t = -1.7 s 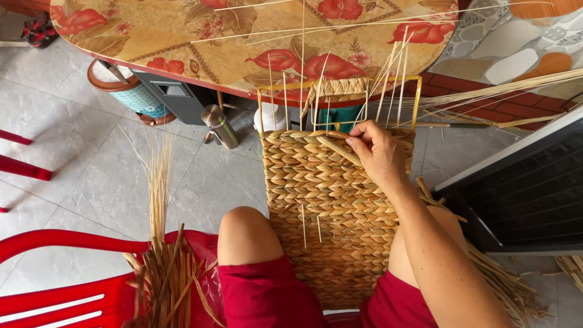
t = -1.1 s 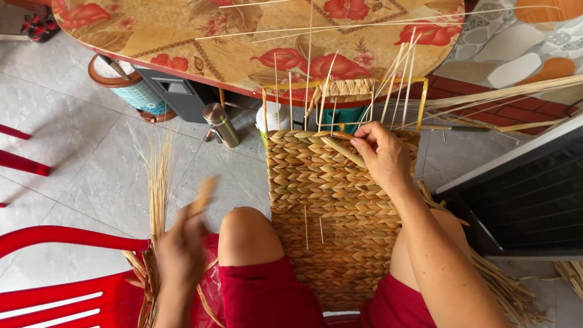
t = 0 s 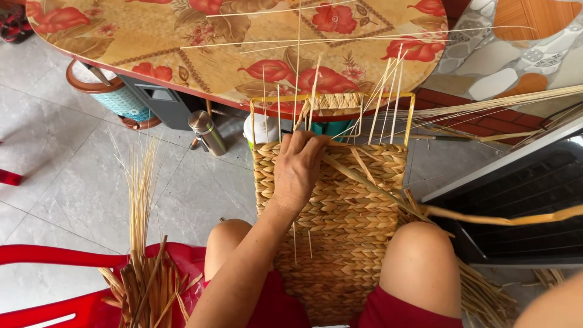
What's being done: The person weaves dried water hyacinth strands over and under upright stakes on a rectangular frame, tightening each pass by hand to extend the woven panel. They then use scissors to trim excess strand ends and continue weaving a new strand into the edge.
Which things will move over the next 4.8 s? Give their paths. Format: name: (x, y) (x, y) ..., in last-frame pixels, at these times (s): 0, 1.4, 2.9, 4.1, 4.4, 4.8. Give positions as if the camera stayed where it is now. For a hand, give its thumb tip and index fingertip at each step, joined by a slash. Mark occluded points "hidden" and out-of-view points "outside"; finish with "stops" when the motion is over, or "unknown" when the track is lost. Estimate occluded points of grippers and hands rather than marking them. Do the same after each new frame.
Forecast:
long dried water hyacinth strand: (474, 218) (442, 175) (295, 124) (298, 137) (336, 141) (348, 138)
left hand: (321, 145)/(322, 138) (331, 156)/(326, 146) (333, 158)/(323, 155) (326, 150)/(322, 138) stops
right hand: (494, 129)/(494, 121) (359, 156)/(360, 149) (339, 140)/(343, 137) (342, 137)/(350, 137) (348, 145)/(352, 140) (361, 135)/(364, 137)

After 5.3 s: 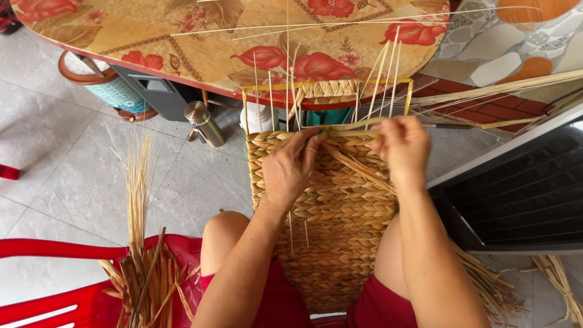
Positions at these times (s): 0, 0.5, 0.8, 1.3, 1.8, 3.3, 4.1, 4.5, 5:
long dried water hyacinth strand: (363, 129) (372, 132) (381, 138) (386, 136) (389, 141) (362, 130) (366, 111) (371, 130) (363, 139)
left hand: (317, 138)/(313, 132) (314, 135)/(314, 129) (312, 131)/(309, 124) (323, 150)/(338, 132) (325, 151)/(343, 132) (335, 142)/(333, 133) (339, 137)/(336, 140) (342, 146)/(342, 132) (340, 130)/(341, 131)
right hand: (380, 124)/(379, 127) (409, 117)/(410, 117) (433, 127)/(428, 127) (436, 121)/(439, 121) (348, 159)/(358, 155) (344, 143)/(344, 142) (389, 126)/(384, 129) (391, 130)/(386, 118) (372, 141)/(385, 138)

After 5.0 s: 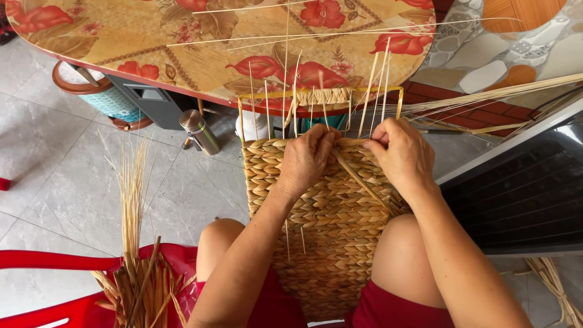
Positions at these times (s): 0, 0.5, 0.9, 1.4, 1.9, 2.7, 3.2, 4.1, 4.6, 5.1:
long dried water hyacinth strand: (355, 143) (364, 150) (354, 151) (373, 169) (374, 167) (370, 147) (398, 133) (388, 116) (374, 157) (371, 150)
left hand: (333, 135)/(334, 136) (346, 140)/(341, 139) (339, 141)/(338, 137) (348, 138)/(346, 135) (345, 132)/(346, 129) (355, 144)/(354, 138) (351, 131)/(344, 134) (357, 130)/(350, 126) (369, 138)/(363, 138) (356, 139)/(354, 126)
right hand: (365, 145)/(377, 142) (368, 143)/(369, 136) (356, 133)/(353, 126) (369, 142)/(370, 131) (381, 145)/(388, 141) (356, 148)/(364, 147) (377, 144)/(378, 137) (394, 141)/(387, 140) (374, 146)/(382, 138) (375, 154)/(384, 150)

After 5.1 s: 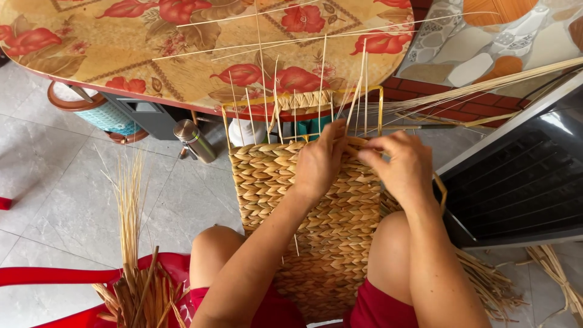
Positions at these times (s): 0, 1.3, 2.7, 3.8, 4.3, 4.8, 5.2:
long dried water hyacinth strand: (359, 146) (372, 158) (411, 119) (384, 166) (386, 148) (372, 101) (375, 113)
left hand: (343, 136)/(341, 124) (362, 129)/(360, 129) (362, 132)/(357, 128) (361, 131)/(359, 125) (376, 142)/(372, 131) (371, 131)/(360, 136) (372, 133)/(367, 134)
right hand: (364, 150)/(372, 146) (385, 137)/(392, 131) (375, 128)/(370, 117) (385, 139)/(391, 137) (392, 148)/(396, 147) (381, 128)/(378, 121) (384, 121)/(377, 116)

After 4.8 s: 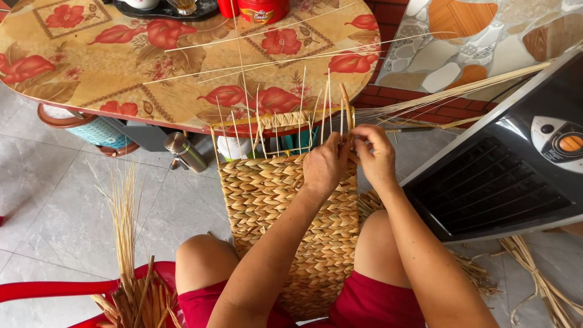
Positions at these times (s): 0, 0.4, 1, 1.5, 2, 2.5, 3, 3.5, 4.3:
long dried water hyacinth strand: (348, 114) (353, 124) (383, 135) (353, 151) (354, 141) (365, 138) (375, 135) (341, 136) (318, 138)
left hand: (348, 141)/(339, 146) (351, 142)/(347, 143) (354, 151)/(350, 137) (344, 139)/(343, 138) (340, 147)/(343, 135) (342, 132)/(335, 129) (335, 179)/(336, 172) (302, 211)/(317, 205) (334, 151)/(324, 134)
right hand: (358, 137)/(355, 131) (361, 131)/(355, 126) (382, 137)/(384, 132) (355, 156)/(356, 146) (354, 144)/(356, 136) (352, 151)/(345, 140) (351, 154)/(346, 146) (350, 141)/(347, 132) (345, 142)/(343, 137)

